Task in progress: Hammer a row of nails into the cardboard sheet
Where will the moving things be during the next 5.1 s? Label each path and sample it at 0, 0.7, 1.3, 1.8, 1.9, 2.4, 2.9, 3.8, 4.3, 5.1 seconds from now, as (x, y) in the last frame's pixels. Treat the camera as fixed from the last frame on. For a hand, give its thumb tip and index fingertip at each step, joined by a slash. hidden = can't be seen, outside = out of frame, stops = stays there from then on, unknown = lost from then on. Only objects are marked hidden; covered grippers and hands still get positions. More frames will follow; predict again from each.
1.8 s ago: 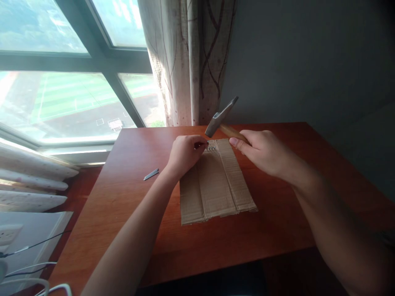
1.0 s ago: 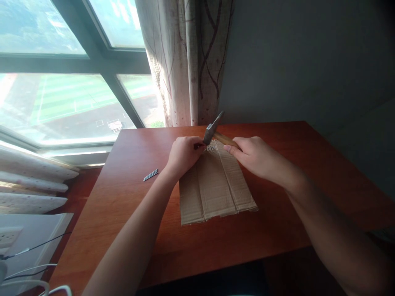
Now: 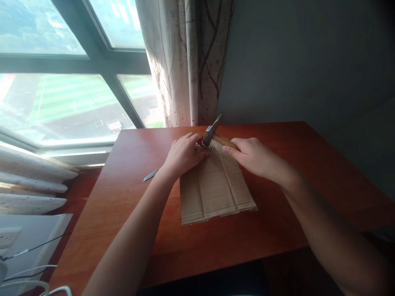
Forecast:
hammer with wooden handle: (223, 141) (222, 143) (275, 124) (272, 119) (273, 121) (272, 120) (275, 120) (276, 122) stops
small steel nail: hidden hidden hidden hidden hidden hidden (154, 174) (203, 143) stops
left hand: (205, 154)/(205, 144) (205, 153)/(205, 144) (205, 153)/(204, 143) (195, 142)/(195, 133) (178, 142)/(178, 137) (153, 176)/(151, 177) (156, 176)/(154, 179) (203, 144)/(202, 143) stops
right hand: (224, 147)/(235, 157) (224, 149)/(234, 158) (256, 117)/(258, 139) (258, 120)/(258, 137) (259, 121)/(258, 139) (259, 122)/(255, 139) (260, 121)/(257, 139) stops

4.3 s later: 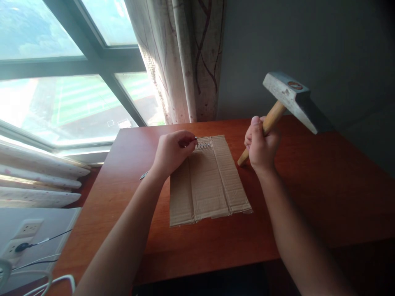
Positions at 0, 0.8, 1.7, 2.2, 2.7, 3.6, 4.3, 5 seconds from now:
hammer with wooden handle: (274, 115) (275, 115) (274, 117) (216, 134) (215, 129) (212, 135) (208, 140) (227, 133)
left hand: (196, 144)/(195, 143) (195, 144)/(195, 143) (195, 145)/(196, 144) (196, 145)/(198, 145) (195, 145)/(199, 145) (195, 155)/(195, 144) stops
right hand: (256, 116)/(256, 136) (255, 116)/(256, 136) (255, 117)/(257, 136) (217, 141)/(238, 154) (218, 135)/(232, 152) (217, 140)/(228, 155) (212, 145)/(223, 158) (218, 136)/(235, 147)

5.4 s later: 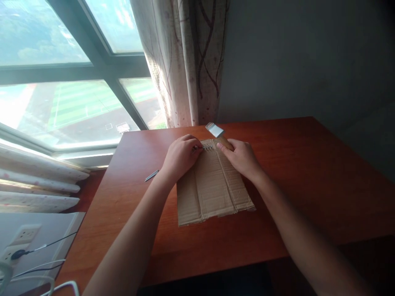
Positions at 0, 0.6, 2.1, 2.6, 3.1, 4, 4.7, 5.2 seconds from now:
hammer with wooden handle: (223, 142) (221, 144) (270, 118) (270, 121) (275, 120) (277, 120) stops
small steel nail: hidden hidden hidden hidden (153, 175) (199, 148) stops
left hand: (200, 149)/(202, 149) (200, 148)/(201, 148) (160, 160)/(161, 159) (153, 177)/(152, 180) (155, 179)/(152, 184) (198, 149)/(198, 148) stops
right hand: (219, 145)/(229, 155) (217, 148)/(224, 156) (254, 117)/(256, 139) (252, 119)/(256, 141) (256, 119)/(259, 140) stops

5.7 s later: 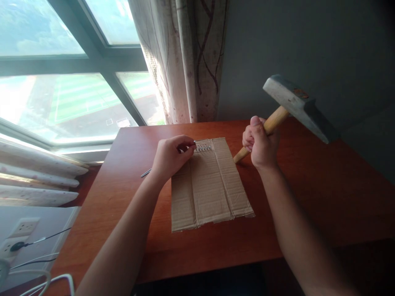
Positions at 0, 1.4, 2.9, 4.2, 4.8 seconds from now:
hammer with wooden handle: (276, 118) (219, 135) (212, 138) (214, 137) (269, 116)
left hand: (193, 148)/(194, 147) (193, 149)/(196, 148) (196, 155)/(194, 147) stops
right hand: (255, 116)/(258, 138) (217, 140)/(236, 151) (214, 146)/(231, 157) (213, 144)/(229, 154) (250, 111)/(251, 134)

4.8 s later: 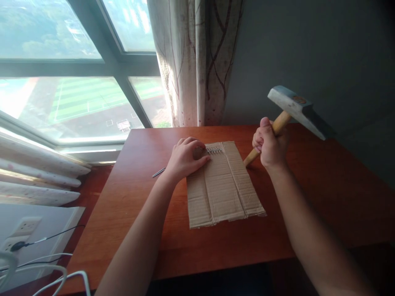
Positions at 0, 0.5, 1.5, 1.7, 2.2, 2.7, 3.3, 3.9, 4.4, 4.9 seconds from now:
hammer with wooden handle: (281, 122) (274, 121) (280, 121) (282, 122) (281, 122) (284, 121) (282, 123) (283, 122) (257, 132) (241, 137)
small steel nail: hidden hidden (159, 170) (161, 169) (176, 157) (204, 147) stops
left hand: (207, 157)/(204, 150) (181, 145)/(181, 143) (160, 171)/(158, 173) (160, 171)/(159, 174) (175, 160)/(173, 158) (202, 148)/(201, 146) (203, 149)/(202, 149) stops
right hand: (264, 117)/(262, 137) (258, 120)/(259, 141) (263, 121)/(265, 143) (265, 120)/(267, 141) (264, 120)/(266, 142) (265, 121)/(267, 141) (264, 121)/(267, 142) (263, 122)/(266, 143) (246, 134)/(257, 149) (234, 144)/(247, 154)

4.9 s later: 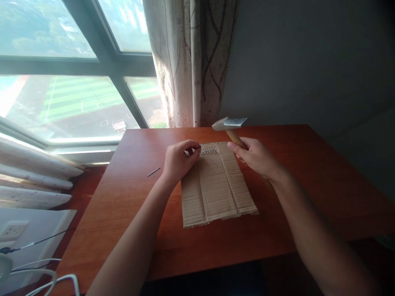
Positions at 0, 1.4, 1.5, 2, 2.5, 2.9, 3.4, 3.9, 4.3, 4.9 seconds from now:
hammer with wooden handle: (236, 138) (232, 145) (232, 145) (232, 145) (232, 146) (229, 146) (221, 135) (220, 132) (218, 140) (217, 144)
right hand: (228, 145)/(241, 154) (226, 150)/(238, 158) (226, 150)/(238, 158) (226, 150)/(238, 159) (226, 151)/(237, 159) (224, 152)/(235, 160) (222, 140)/(237, 150) (220, 142)/(235, 151) (221, 147)/(234, 155) (220, 150)/(231, 159)

